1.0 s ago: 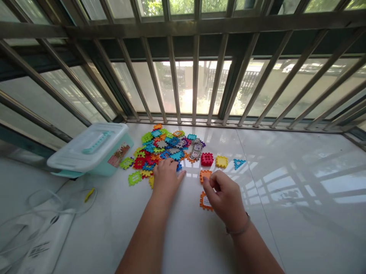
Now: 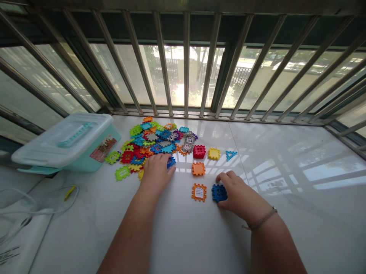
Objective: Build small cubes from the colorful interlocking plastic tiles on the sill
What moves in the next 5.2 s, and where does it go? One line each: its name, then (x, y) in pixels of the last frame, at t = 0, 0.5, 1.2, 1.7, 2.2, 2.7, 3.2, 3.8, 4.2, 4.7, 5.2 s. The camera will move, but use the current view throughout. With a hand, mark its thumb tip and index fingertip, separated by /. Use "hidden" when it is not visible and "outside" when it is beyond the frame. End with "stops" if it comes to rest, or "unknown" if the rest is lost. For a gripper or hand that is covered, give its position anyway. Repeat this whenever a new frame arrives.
stack of blue square tiles: (219, 193) (216, 172) stops
dark blue window tile: (171, 162) (174, 162) (197, 166) (196, 162) (195, 165) (239, 164) (233, 170) (232, 173) stops
left hand: (172, 165)/(171, 157) (175, 166)/(175, 156) (201, 173)/(201, 160) (201, 164)/(194, 163) (204, 166)/(201, 166) (189, 161)/(187, 163) (179, 166)/(178, 160) (167, 168)/(162, 161) (167, 167)/(161, 161) (166, 166)/(162, 162) (167, 167)/(164, 162)
right hand: (223, 203)/(216, 183) (218, 179)/(214, 164) (202, 168)/(203, 162) (203, 166)/(207, 155) (198, 174)/(199, 157) (232, 167)/(236, 156) (232, 171)/(231, 163) (202, 169)/(198, 168) (199, 172)/(194, 172) stops

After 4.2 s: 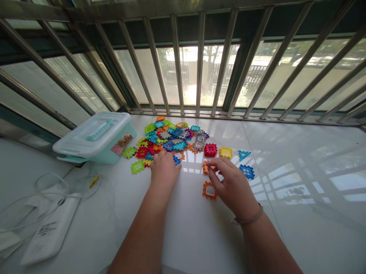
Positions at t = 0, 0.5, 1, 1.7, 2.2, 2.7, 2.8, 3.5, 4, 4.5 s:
dark blue window tile: (176, 161) (177, 159) (178, 159) (188, 158) (214, 163) (221, 159) (218, 161) (211, 161) (208, 163) (210, 164)
left hand: (178, 164)/(173, 158) (178, 163)/(174, 159) (179, 164)/(176, 159) (191, 164)/(190, 152) (215, 171)/(217, 156) (213, 168)/(213, 154) (211, 168)/(213, 154) (213, 166)/(213, 150) (211, 160)/(206, 155) (212, 160)/(205, 155)
right hand: (211, 169)/(207, 169) (211, 168)/(207, 169) (211, 169)/(208, 169) (212, 167)/(209, 163) (219, 161)/(220, 157) (227, 157)/(228, 154) (224, 158)/(225, 155) (216, 161)/(222, 166) (207, 172)/(211, 154) (206, 172)/(213, 150)

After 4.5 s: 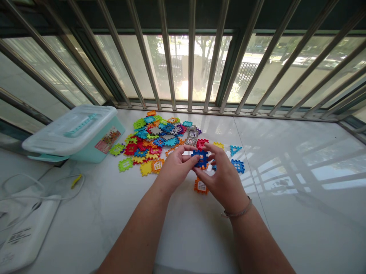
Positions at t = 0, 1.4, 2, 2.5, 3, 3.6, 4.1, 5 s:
dark blue window tile: (200, 159) (238, 163) stops
left hand: (203, 156)/(196, 151) (187, 147)/(183, 147) (181, 152)/(179, 150) (165, 155)/(154, 149) (167, 157)/(160, 149) (186, 162)/(186, 150) (190, 162)/(188, 149) (188, 160)/(184, 150)
right hand: (197, 168)/(204, 145) (235, 169)/(240, 154) (236, 169)/(238, 153) (218, 156)/(217, 149) (200, 163)/(196, 162) (194, 166)/(191, 165) stops

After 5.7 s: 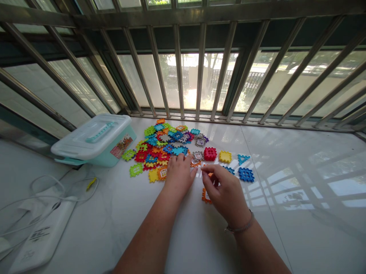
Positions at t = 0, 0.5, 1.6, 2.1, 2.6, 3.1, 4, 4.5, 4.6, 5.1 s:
orange tile with white window: (195, 163) (195, 163) (191, 164) (190, 166) (188, 158) (208, 163) (211, 169) (211, 173) (210, 174) (210, 172)
left hand: (195, 167)/(190, 155) (194, 167)/(186, 162) (193, 168)/(186, 156) (193, 169)/(185, 162) (193, 157)/(190, 157) (214, 165)/(209, 168) (210, 167)/(206, 173) (216, 174)/(211, 178) (214, 173)/(208, 179) (211, 170)/(207, 177)
right hand: (205, 174)/(201, 172) (205, 174)/(201, 172) (204, 175)/(200, 173) (206, 174)/(203, 172) (209, 171)/(206, 169) (211, 163)/(213, 167) (211, 166)/(213, 160) (212, 165)/(218, 169) (211, 166)/(215, 170) (207, 179)/(210, 163)

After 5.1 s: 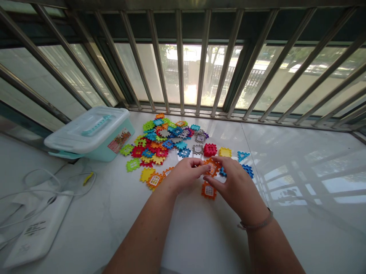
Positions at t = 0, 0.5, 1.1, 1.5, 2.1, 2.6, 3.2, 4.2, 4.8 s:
orange tile with white window: (211, 167) (211, 179) (209, 187) (209, 189) (210, 190) (210, 190) (211, 191) (209, 187) (210, 187)
left hand: (212, 166)/(207, 173) (214, 179)/(203, 186) (202, 169)/(197, 174) (202, 181)/(200, 183) (201, 186)/(203, 186) (200, 187)/(203, 187) (199, 185)/(201, 186) (200, 176)/(202, 178) (202, 177)/(203, 179)
right hand: (207, 175)/(210, 159) (212, 186)/(208, 172) (210, 195)/(206, 185) (212, 201)/(208, 186) (219, 203)/(214, 185) (218, 204)/(215, 188) (219, 208)/(221, 196) (206, 193)/(213, 178) (206, 195)/(210, 180)

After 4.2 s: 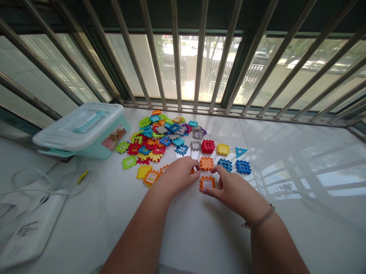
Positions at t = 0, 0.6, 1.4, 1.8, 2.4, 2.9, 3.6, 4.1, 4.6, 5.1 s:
orange tile with white window: (193, 170) (194, 172) (194, 173) (193, 171) (188, 160) (199, 163) (202, 158) stops
left hand: (198, 172)/(199, 174) (199, 173)/(201, 175) (199, 175)/(201, 173) (198, 173)/(198, 172) (204, 160)/(193, 163) (201, 160)/(198, 153) (204, 162)/(200, 156) (203, 162)/(201, 160) (206, 164)/(203, 159) (208, 163)/(204, 159)
right hand: (204, 189)/(211, 174) (204, 191)/(208, 176) (210, 198)/(212, 175) (209, 191)/(213, 176) (209, 188)/(212, 174) (203, 173)/(207, 168) (207, 165)/(208, 167) (205, 166)/(207, 161) (207, 163)/(212, 156) (206, 162)/(211, 162)

